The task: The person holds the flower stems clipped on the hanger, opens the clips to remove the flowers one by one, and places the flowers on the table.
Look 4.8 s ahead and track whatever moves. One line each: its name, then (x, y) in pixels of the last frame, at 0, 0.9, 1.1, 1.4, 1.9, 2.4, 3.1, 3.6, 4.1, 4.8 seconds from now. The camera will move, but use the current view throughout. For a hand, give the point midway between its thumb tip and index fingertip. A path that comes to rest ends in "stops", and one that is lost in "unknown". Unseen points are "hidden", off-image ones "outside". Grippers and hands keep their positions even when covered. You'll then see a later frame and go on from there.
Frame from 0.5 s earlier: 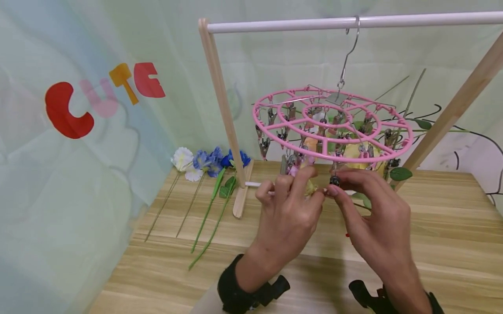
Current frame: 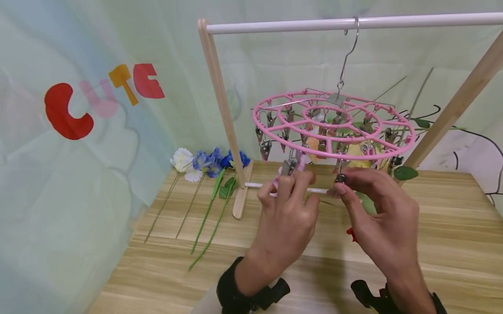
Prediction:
light purple flower: (289, 172) hidden hidden hidden (258, 191) (257, 197) (257, 202) (256, 204) (259, 201) (266, 193)
left hand: (300, 199) (294, 216) (292, 216) (284, 212) (277, 195) (273, 192) (273, 194) (274, 195) (280, 196) (316, 207)
right hand: (329, 183) (344, 176) (345, 176) (340, 175) (334, 176) (334, 175) (359, 173) (421, 159) (400, 155) (372, 168)

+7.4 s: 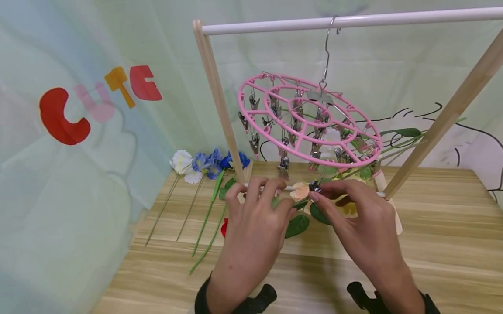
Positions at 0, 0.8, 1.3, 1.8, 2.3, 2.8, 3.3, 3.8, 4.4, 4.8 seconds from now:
red rose: (226, 228) (222, 218) (224, 218) (225, 213) (232, 209) (239, 202) (241, 182) (238, 184) (239, 178) (241, 182)
left hand: (284, 211) (283, 199) (288, 200) (289, 199) (292, 205) (294, 203) (302, 195) (302, 196) (298, 197) (295, 202)
right hand: (308, 194) (310, 188) (314, 187) (321, 188) (348, 183) (321, 189) (317, 187) (312, 188) (313, 189) (320, 186)

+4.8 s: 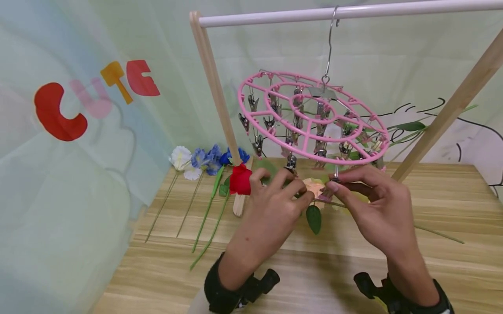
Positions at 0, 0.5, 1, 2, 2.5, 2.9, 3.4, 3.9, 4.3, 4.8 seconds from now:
red rose: (240, 180) (227, 193) (222, 194) (251, 197) (250, 207) (250, 221) (252, 225) (251, 228) stops
left hand: (296, 199) (285, 212) (277, 220) (293, 222) (288, 225) (290, 230) (288, 234) stops
right hand: (321, 184) (326, 176) (327, 174) (329, 171) (343, 166) (387, 157) (414, 145) (391, 143) (371, 147) (355, 154)

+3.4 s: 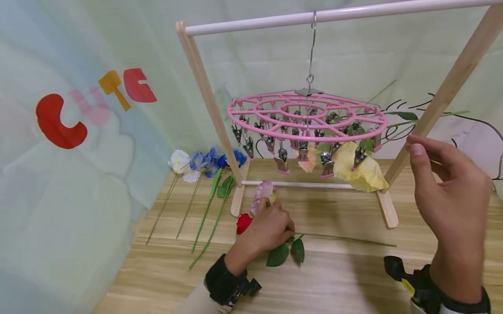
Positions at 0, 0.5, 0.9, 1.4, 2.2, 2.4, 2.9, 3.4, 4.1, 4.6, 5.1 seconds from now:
pink round clip hanger: (307, 117) (307, 117) (305, 118) (298, 116) (278, 116) (275, 115) (274, 115) (272, 115) (278, 116) stops
yellow flower: (359, 168) (359, 168) (359, 168) (359, 168) (359, 168) (359, 168) (359, 168) (359, 168) (269, 182) (283, 181) (286, 183)
left hand: (284, 233) (283, 233) (284, 232) (284, 234) (285, 232) (285, 232) (293, 224) (302, 205) (295, 185) (305, 188) (309, 190)
right hand: (399, 142) (381, 141) (361, 145) (346, 152) (323, 159) (317, 163) (310, 168) (302, 172) (302, 178) (314, 175) (313, 171)

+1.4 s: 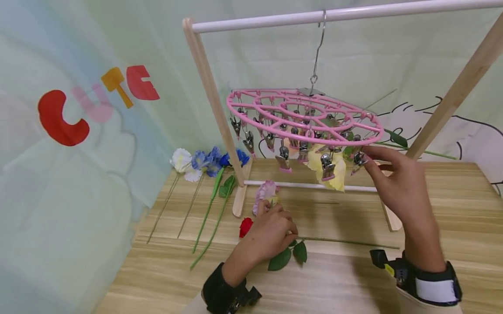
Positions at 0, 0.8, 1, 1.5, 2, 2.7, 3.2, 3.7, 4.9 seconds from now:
pink round clip hanger: (305, 117) (285, 116) (282, 115) (281, 115) (279, 115) (286, 116) stops
yellow flower: (329, 167) (329, 167) (329, 167) (329, 167) (329, 167) (275, 182) (288, 182) (291, 184) (290, 170)
left hand: (287, 235) (288, 234) (288, 233) (297, 225) (307, 206) (301, 186) (310, 190) (314, 191) (314, 192)
right hand: (351, 154) (329, 160) (323, 164) (316, 170) (308, 173) (308, 180) (320, 176) (319, 173) (319, 178)

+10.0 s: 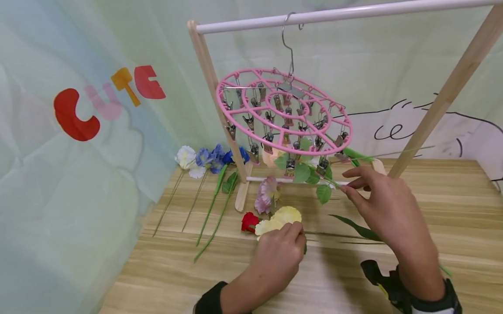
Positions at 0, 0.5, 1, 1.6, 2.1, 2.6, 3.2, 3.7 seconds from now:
yellow flower: (279, 222) (263, 247) (260, 251) (260, 248) (260, 248) (261, 248) (265, 244) (263, 280)
peach rose: (272, 157) (272, 166) stops
left hand: (288, 239) (272, 265) (266, 269) (266, 267) (266, 268) (265, 269) (269, 253) (297, 211)
right hand: (332, 183) (337, 181) (339, 181) (334, 176) (335, 176) (337, 176) (335, 175) (322, 167)

